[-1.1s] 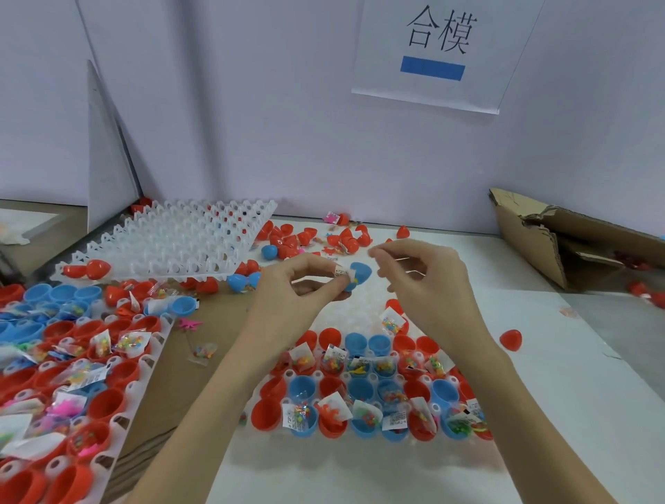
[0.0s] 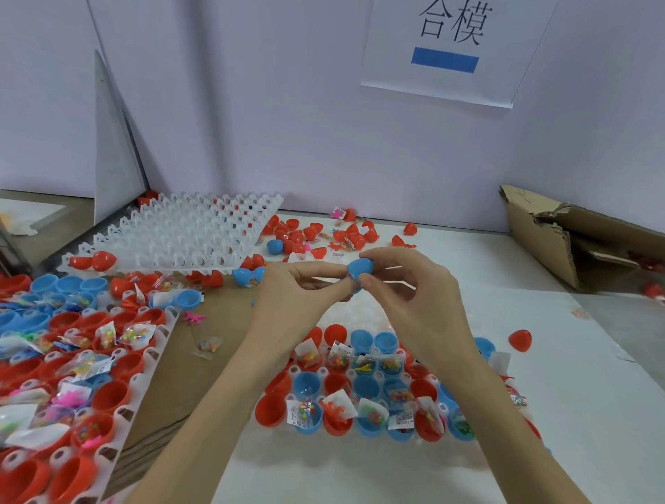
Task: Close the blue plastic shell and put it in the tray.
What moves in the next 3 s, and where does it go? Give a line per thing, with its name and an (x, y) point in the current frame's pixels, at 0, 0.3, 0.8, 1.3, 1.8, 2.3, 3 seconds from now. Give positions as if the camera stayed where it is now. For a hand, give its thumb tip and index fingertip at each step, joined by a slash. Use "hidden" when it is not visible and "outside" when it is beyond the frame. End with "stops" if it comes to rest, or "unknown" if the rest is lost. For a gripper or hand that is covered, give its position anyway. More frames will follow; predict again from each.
blue plastic egg shell: (359, 272) (361, 272) (365, 276) (371, 273) (365, 265) (367, 257) (371, 258)
left hand: (357, 276)/(355, 265) (348, 270)/(355, 257) (368, 288)/(363, 266) (358, 277)/(363, 264) (354, 267)/(349, 249) (359, 265)/(353, 247) (355, 262)/(357, 246)
right hand: (362, 276)/(362, 254) (363, 274)/(368, 256) (375, 266)/(375, 264) (377, 267)/(377, 263) (367, 273)/(374, 258) (375, 266)/(379, 238) (375, 270)/(381, 235)

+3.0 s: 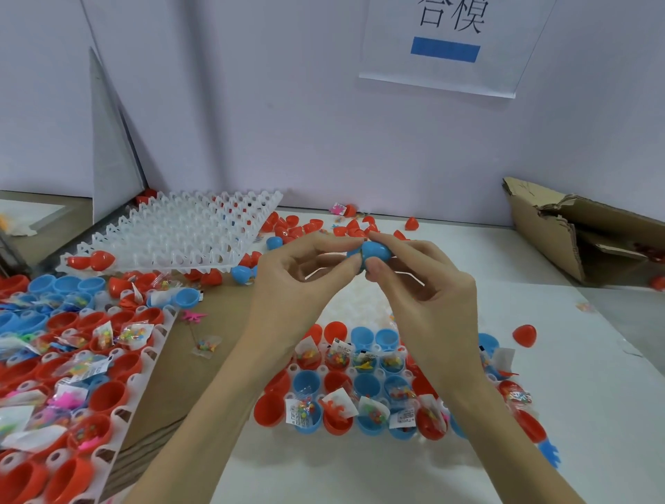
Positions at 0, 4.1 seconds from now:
left hand: (354, 258)/(356, 241) (388, 237)/(377, 269)
right hand: (374, 266)/(380, 229) (356, 279)/(361, 247)

